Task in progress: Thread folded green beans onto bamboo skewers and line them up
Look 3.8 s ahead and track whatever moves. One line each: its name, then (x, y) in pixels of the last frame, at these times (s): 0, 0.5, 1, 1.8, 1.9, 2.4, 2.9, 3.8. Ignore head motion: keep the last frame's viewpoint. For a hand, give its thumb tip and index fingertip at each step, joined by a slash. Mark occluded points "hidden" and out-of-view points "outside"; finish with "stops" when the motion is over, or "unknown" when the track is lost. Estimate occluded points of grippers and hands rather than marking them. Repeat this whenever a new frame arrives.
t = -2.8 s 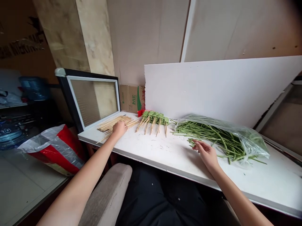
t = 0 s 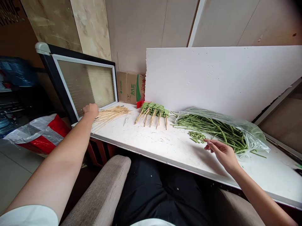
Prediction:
left hand: (98, 111)/(95, 110) (114, 125)/(109, 122) unknown

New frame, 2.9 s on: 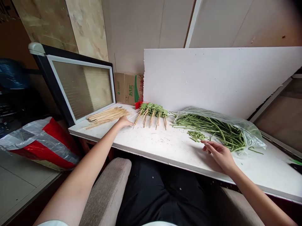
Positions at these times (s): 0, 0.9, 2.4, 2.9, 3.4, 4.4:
right hand: (205, 142)/(201, 141) (212, 143)/(207, 142) (212, 144)/(206, 142) (208, 145)/(203, 144) (206, 147)/(202, 146) (237, 137)/(232, 137)

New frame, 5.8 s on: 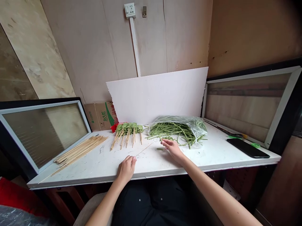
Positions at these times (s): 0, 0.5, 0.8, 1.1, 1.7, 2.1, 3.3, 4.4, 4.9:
short green bean piece: (161, 140) (160, 141) (158, 141) (156, 142) (157, 143) (158, 143) (160, 139) (164, 130) (166, 129)
left hand: (134, 157)/(136, 162) (136, 159)/(140, 159) (137, 159)/(139, 161) (137, 159)/(139, 161) (137, 160)/(139, 162) (137, 160)/(140, 162) (133, 157)/(135, 159) (135, 156)/(137, 158) (129, 162)/(137, 161)
right hand: (161, 142)/(160, 141) (161, 143)/(160, 140) (161, 142)/(159, 142) (160, 143)/(158, 143) (160, 144)/(158, 143) (160, 145)/(159, 143) (162, 140)/(160, 141) (165, 133)/(164, 132) (167, 132)/(166, 131)

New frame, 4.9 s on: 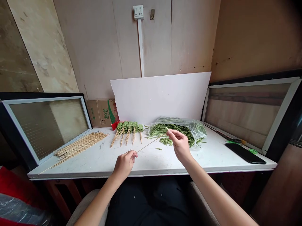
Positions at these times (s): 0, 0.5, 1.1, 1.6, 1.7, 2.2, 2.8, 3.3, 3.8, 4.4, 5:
bamboo skewer: (147, 145) (150, 146) (149, 146) (150, 147) (151, 147) (153, 146) (154, 147) (151, 148) (145, 151) (145, 148) (147, 148)
short green bean piece: (167, 129) (165, 131) (168, 129) (162, 132) (161, 133) (157, 139) (156, 142) (152, 144) (147, 151) stops
left hand: (129, 158)/(137, 158) (133, 160)/(137, 163) (136, 156)/(139, 158) (134, 164)/(139, 164) (137, 164)/(140, 165) (147, 162)/(145, 170) (150, 163)/(146, 172) (149, 160)/(149, 165) (134, 157)/(137, 158) stops
right hand: (168, 132)/(167, 131) (166, 133)/(165, 134) (169, 131)/(169, 131) (164, 135)/(164, 136) (163, 136)/(163, 136) (157, 140)/(157, 142) (154, 143)/(155, 145) (153, 144)/(153, 145) (160, 149)/(159, 144) (159, 144)/(158, 143) (160, 144)/(159, 143)

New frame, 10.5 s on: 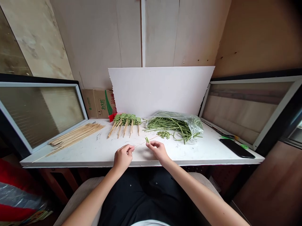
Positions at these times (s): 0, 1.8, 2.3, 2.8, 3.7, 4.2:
bamboo skewer: (144, 143) (129, 138) (128, 138) (112, 140) (110, 141) (108, 143)
short green bean piece: (146, 141) (132, 136) (130, 135) (115, 139) (109, 142) (103, 144)
short green bean piece: (148, 140) (133, 135) (131, 135) (117, 139) (110, 141) (106, 144)
long green bean: hidden (169, 121) (168, 113) (152, 108) (133, 123) (123, 144)
left hand: (132, 148)/(134, 149) (121, 145)/(124, 146) (119, 145)/(122, 145) (101, 144)/(104, 146) (114, 124)/(110, 117) (142, 140)/(147, 138)
right hand: (147, 143)/(148, 145) (171, 120)/(176, 121) (171, 99)/(174, 104) (160, 103)/(165, 108) (141, 127)/(148, 134) (141, 145)/(143, 144)

